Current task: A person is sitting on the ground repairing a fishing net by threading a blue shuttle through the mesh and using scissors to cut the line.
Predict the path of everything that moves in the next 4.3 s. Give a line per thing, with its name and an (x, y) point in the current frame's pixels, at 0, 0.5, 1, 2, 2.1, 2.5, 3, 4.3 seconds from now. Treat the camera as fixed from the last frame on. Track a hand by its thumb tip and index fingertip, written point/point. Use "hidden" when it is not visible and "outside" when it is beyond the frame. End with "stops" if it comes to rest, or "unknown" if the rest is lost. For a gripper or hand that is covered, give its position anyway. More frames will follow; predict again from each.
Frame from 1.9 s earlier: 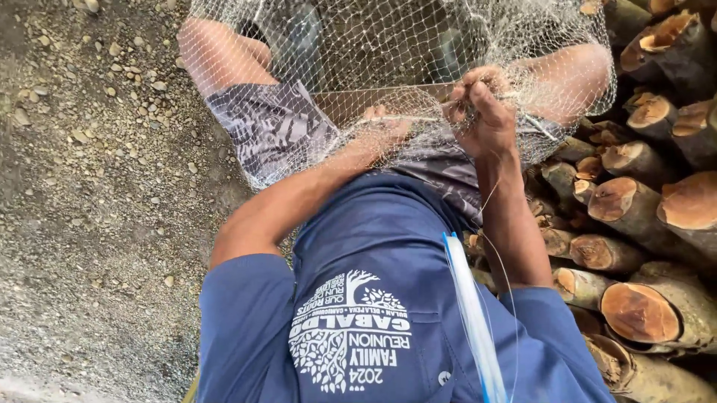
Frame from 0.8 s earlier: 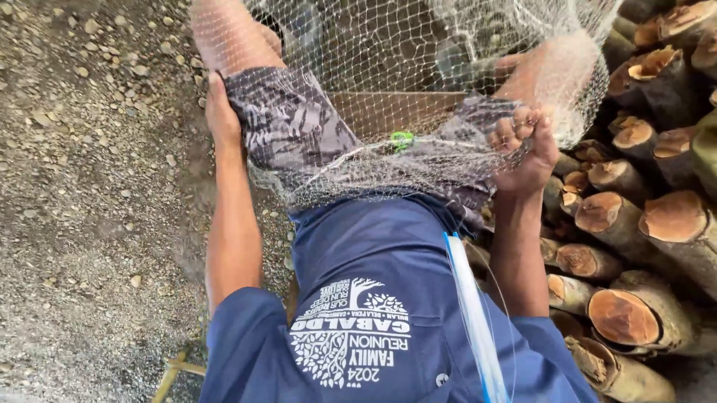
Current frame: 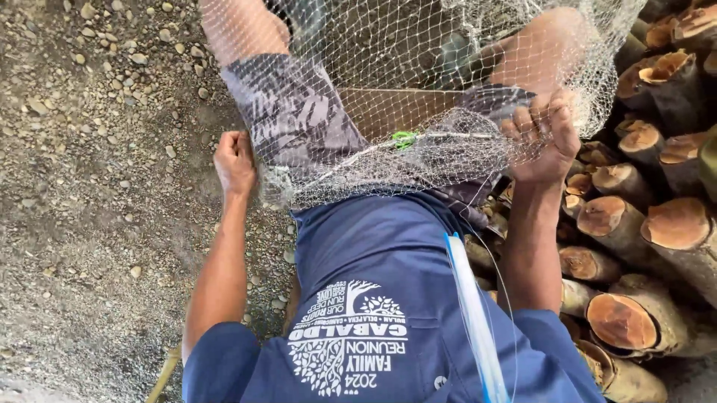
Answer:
white mesh fishing net: (409, 95) (405, 81) (412, 65) (429, 62) (430, 56) (431, 65) (417, 67) (420, 74)
left hand: (247, 129)/(249, 138) (463, 194)/(473, 160) (488, 179)/(498, 174) (457, 183)/(480, 177) (449, 183)/(469, 175) (447, 179)/(467, 175) (497, 184)/(510, 185) (494, 203)/(488, 182)
right hand: (563, 110)/(557, 104) (573, 99)/(563, 96) (550, 134)/(533, 110) (548, 110)/(538, 104) (559, 118)/(553, 109) (568, 141)/(565, 134) (568, 148)/(521, 119) (560, 111)/(547, 115)

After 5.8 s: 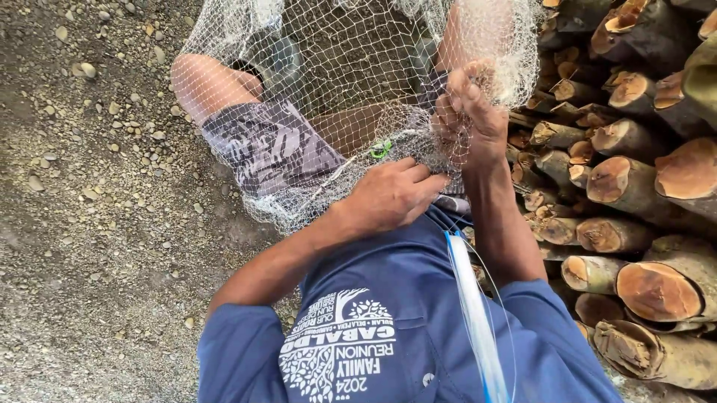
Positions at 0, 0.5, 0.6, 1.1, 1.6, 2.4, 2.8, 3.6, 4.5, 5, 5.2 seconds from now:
white mesh fishing net: (364, 95) (364, 98) (363, 99) (368, 105) (366, 79) (376, 128) (383, 117) (383, 109) (372, 104) (373, 99) (373, 106)
green-handled scissors: (382, 150) (382, 150) (382, 150) (382, 150) (382, 150) (382, 150) (388, 151) (387, 140) (407, 177) (416, 177) (417, 183)
left hand: (434, 195)/(443, 182) (435, 196)/(442, 183) (435, 197)/(443, 183) (437, 221)/(444, 187) (440, 123)/(439, 110) (452, 258)/(459, 256) (371, 171)/(376, 151) (371, 140)/(379, 129) (398, 179)/(378, 180) (399, 174)/(392, 154) (415, 190)/(398, 168)
right hand: (469, 87)/(448, 105) (462, 96)/(438, 89) (462, 96)/(441, 93) (467, 111)/(455, 115) (440, 105)/(427, 104) (449, 130)/(445, 127) (442, 111)/(445, 112) (440, 109)/(445, 113) (439, 97)/(433, 94) (446, 97)/(438, 91) (445, 96)/(440, 91)

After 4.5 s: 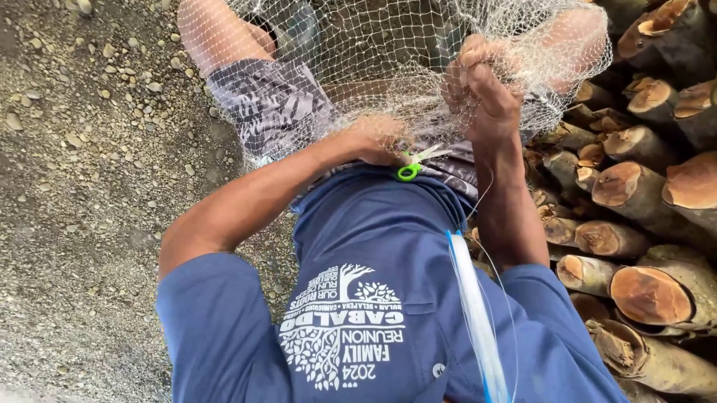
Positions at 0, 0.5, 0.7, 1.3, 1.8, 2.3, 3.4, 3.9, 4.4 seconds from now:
white mesh fishing net: (403, 73) (402, 70) (402, 77) (399, 73) (407, 66) (402, 72) (402, 45) (401, 47) (403, 82)
green-handled scissors: (416, 162) (426, 164) (428, 169) (437, 172) (438, 184) (384, 135) (429, 94) (429, 95) (440, 190)
left hand: (408, 163)/(386, 162) (410, 158)/(403, 137) (427, 175)/(409, 152) (434, 190)/(416, 171) (419, 193)/(411, 186) (368, 147)/(374, 130) (425, 92)/(423, 68) (424, 96)/(423, 71) (422, 202)/(422, 183)
right hand: (471, 76)/(474, 66) (476, 79)/(473, 68) (477, 76)/(478, 67) (476, 78)/(467, 72) (488, 67)/(472, 52) (482, 88)/(481, 80) (468, 119)/(482, 102) (467, 115)/(481, 95) (485, 45)/(452, 55)

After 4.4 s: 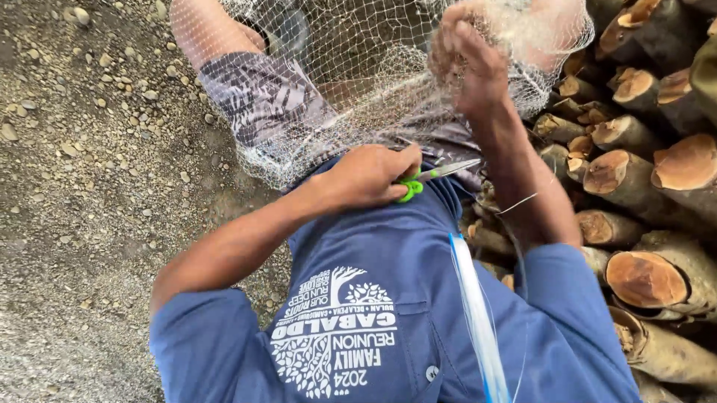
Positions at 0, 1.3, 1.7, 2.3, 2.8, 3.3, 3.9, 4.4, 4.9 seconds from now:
white mesh fishing net: (387, 73) (394, 68) (385, 72) (410, 24) (407, 15) (387, 20) (394, 55) (391, 58) (387, 58)
green-handled scissors: (426, 177) (387, 126) stops
blue netting shuttle with line: (478, 319) (478, 319) (478, 319) (433, 64) (429, 58) (470, 51) (516, 194) (530, 226) (526, 212)
left hand: (409, 192)/(409, 173) (419, 231)/(424, 226) (424, 390)/(511, 377) (428, 67)/(431, 52) (433, 65)/(435, 48) (490, 80)/(497, 37) (522, 195)/(539, 201) (541, 231)/(542, 235) (535, 223)/(534, 223)
right hand: (461, 33)/(432, 47) (488, 57)/(480, 57) (493, 58)/(485, 59) (482, 72)/(479, 64) (477, 70)/(463, 60) (464, 69)/(452, 50) (469, 73)/(466, 67) (472, 70)/(452, 68) (467, 64)/(452, 66)

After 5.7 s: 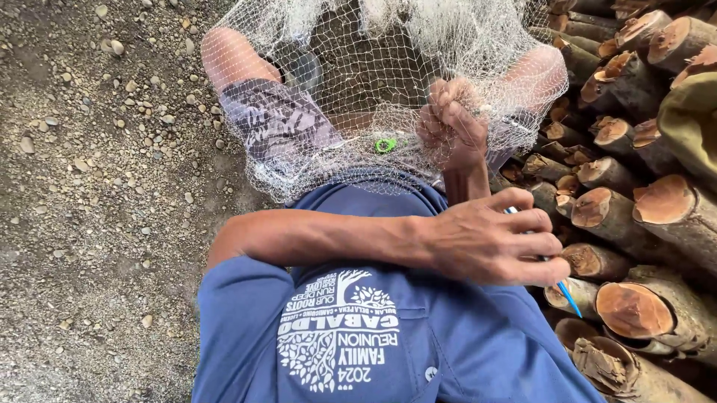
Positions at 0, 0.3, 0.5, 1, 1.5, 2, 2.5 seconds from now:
blue netting shuttle with line: (546, 263) (568, 282) (577, 286) (593, 295) (601, 301) (603, 301) (591, 310)
left hand: (559, 260)/(556, 263) (573, 274)/(578, 283) (579, 281)/(590, 291) (591, 282)/(605, 297) (602, 291)/(611, 302) (602, 290)/(611, 301) (583, 300)/(586, 298)
right hand: (452, 102)/(443, 105) (444, 118)/(437, 103) (432, 127)/(436, 109) (433, 123)/(430, 115) (429, 121)/(440, 107) (437, 119)/(439, 106) (446, 113)/(444, 119)

